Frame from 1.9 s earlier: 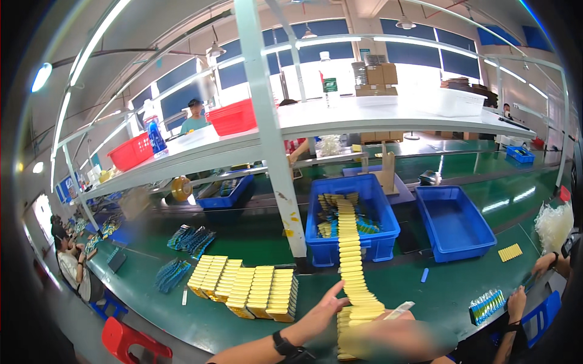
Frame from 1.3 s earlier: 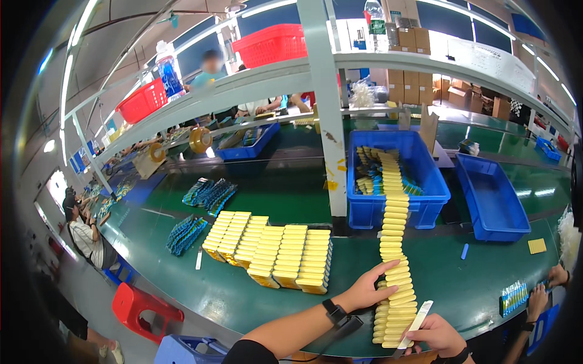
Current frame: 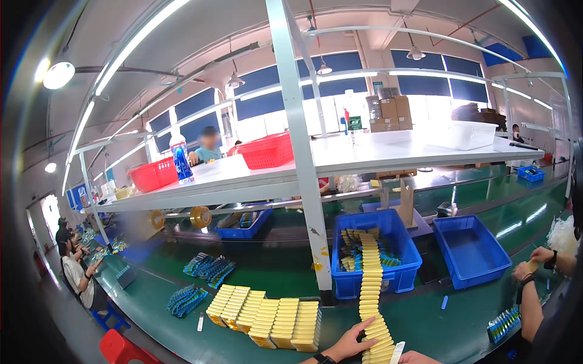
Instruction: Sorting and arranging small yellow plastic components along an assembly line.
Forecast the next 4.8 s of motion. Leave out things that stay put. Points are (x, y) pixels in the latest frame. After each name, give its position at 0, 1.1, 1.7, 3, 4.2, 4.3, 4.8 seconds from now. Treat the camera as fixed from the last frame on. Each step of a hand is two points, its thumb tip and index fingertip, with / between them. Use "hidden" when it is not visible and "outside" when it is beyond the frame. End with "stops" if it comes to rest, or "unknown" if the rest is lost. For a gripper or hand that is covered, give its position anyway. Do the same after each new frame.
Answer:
long strip of linked yellow packets: (371, 291) (367, 306) (370, 309) (370, 306) (370, 277) (372, 281) (375, 301)
white-handled knife: (397, 353) outside outside outside (415, 311) (408, 313) (394, 355)
left hand: (376, 340)/(374, 318) (375, 347)/(374, 317) (374, 346)/(374, 321) (377, 346)/(375, 313) (373, 329)/(372, 306) (377, 331)/(377, 307) (378, 340)/(381, 316)
right hand: outside outside outside outside (409, 314)/(406, 314) (400, 320)/(397, 320) (391, 360)/outside

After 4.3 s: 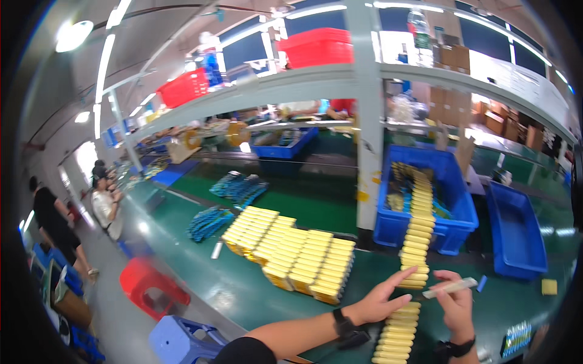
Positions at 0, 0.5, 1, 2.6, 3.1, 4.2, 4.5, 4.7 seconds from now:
long strip of linked yellow packets: (419, 232) (417, 259) (411, 260) (413, 260) (413, 257) (412, 259) (409, 261) (411, 257)
white-handled knife: (449, 288) (418, 337) (405, 353) (409, 352) (435, 313) (408, 350) (412, 357) (436, 310)
left hand: (408, 299)/(416, 268) (406, 312)/(417, 281) (398, 323)/(410, 289) (396, 322)/(410, 292) (399, 323)/(412, 284) stops
right hand: (438, 294)/(434, 292) (413, 344)/(403, 349) (402, 363)/outside outside (420, 316)/(417, 306) (404, 362)/outside outside (418, 320)/(414, 311)

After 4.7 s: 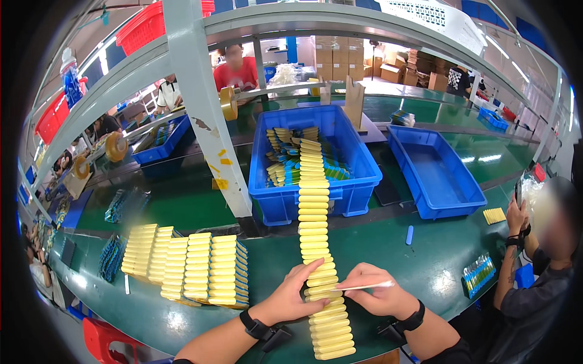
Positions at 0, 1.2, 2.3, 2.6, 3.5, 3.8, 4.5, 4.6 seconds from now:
long strip of linked yellow packets: (313, 232) (316, 241) (326, 222) (327, 244) (316, 239) (312, 235) (317, 238) (318, 237)
white-handled knife: (363, 287) (350, 333) (369, 279) (366, 328) (367, 283) (353, 295) (358, 338) (353, 340)
left hand: (326, 303)/(323, 259) (323, 300)/(325, 265) (338, 321)/(345, 273) (329, 305)/(332, 262) (325, 301)/(325, 261) (324, 301)/(325, 258) (326, 302)/(326, 258) (326, 303)/(328, 264)
right hand: (346, 302)/(337, 295) (351, 348)/(350, 353) (364, 287)/(359, 288) (365, 344)/(357, 346) (350, 295)/(339, 287) (345, 294)/(333, 286) (360, 354)/(354, 358) (357, 356)/(355, 360)

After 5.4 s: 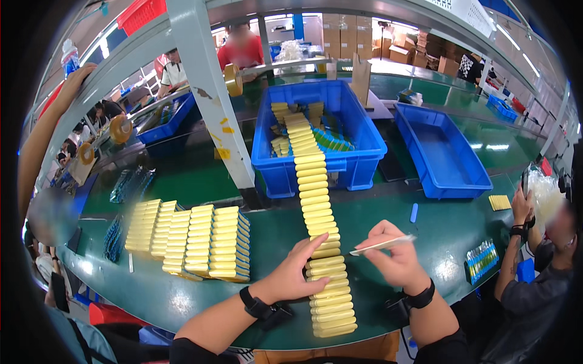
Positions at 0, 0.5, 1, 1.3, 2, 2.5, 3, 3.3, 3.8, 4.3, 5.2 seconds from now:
long strip of linked yellow packets: (314, 193) (312, 184) (315, 181) (329, 211) (314, 214) (312, 204) (321, 210) (319, 215) (316, 204) (315, 178) (311, 174)
white-handled knife: (383, 244) (363, 322) (379, 247) (371, 281) (362, 323) (354, 270) (365, 287) (355, 313) (357, 270) (373, 250) hidden
left hand: (326, 282)/(327, 235) (328, 283)/(328, 237) (330, 290)/(336, 241) (336, 297)/(341, 245) (330, 280)/(331, 243) (331, 281)/(326, 232) (330, 293)/(330, 241) (329, 281)/(332, 243) (331, 278)/(329, 239) (333, 295)/(338, 249) (326, 267)/(327, 231)
right hand: (366, 257)/(361, 254) (359, 348)/(352, 350) (375, 250)/(365, 248) (363, 297)/(353, 299) (365, 339)/(365, 340) (346, 269)/(337, 262) (359, 304)/(350, 308) (354, 327)/(356, 333) (345, 274)/(334, 264) (358, 262)/(350, 260) (359, 313)/(352, 318)

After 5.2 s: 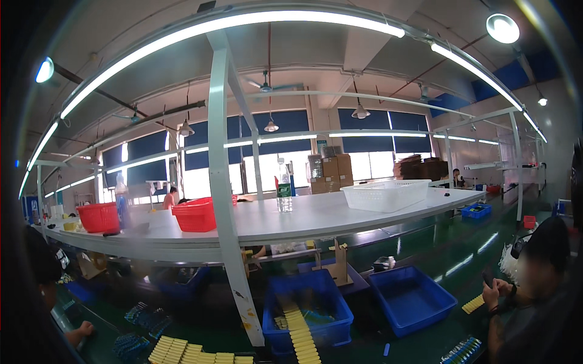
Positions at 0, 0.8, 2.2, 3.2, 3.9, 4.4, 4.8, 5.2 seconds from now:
long strip of linked yellow packets: (302, 337) (310, 357) (306, 347) (305, 353) (309, 353) (309, 363) (306, 355) (304, 349)

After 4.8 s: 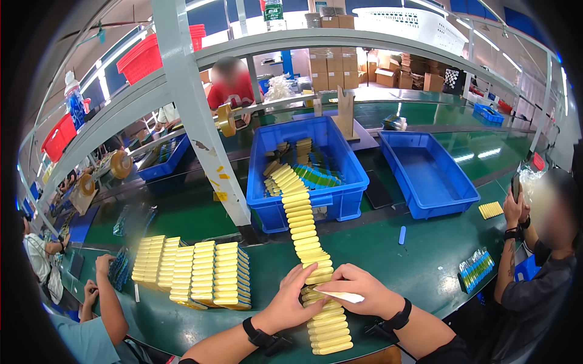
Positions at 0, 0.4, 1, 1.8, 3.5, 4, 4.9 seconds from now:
long strip of linked yellow packets: (304, 237) (302, 229) (310, 247) (302, 228) (307, 241) (305, 233) (320, 259)
white-handled knife: (341, 295) (363, 271) (349, 324) (374, 269) (362, 276) (369, 266) (349, 336)
left hand: (323, 302)/(316, 265) (333, 330)/(333, 280) (322, 303)/(316, 270) (323, 307)/(317, 265) (328, 306)/(320, 265) (330, 318)/(321, 269) (318, 297)/(318, 262)
right hand: (334, 297)/(323, 289) (354, 281)/(345, 283) (351, 338)/(348, 343) (359, 286)/(351, 283) (347, 291)/(338, 285) (358, 275)/(349, 272) (353, 351)/(349, 354)

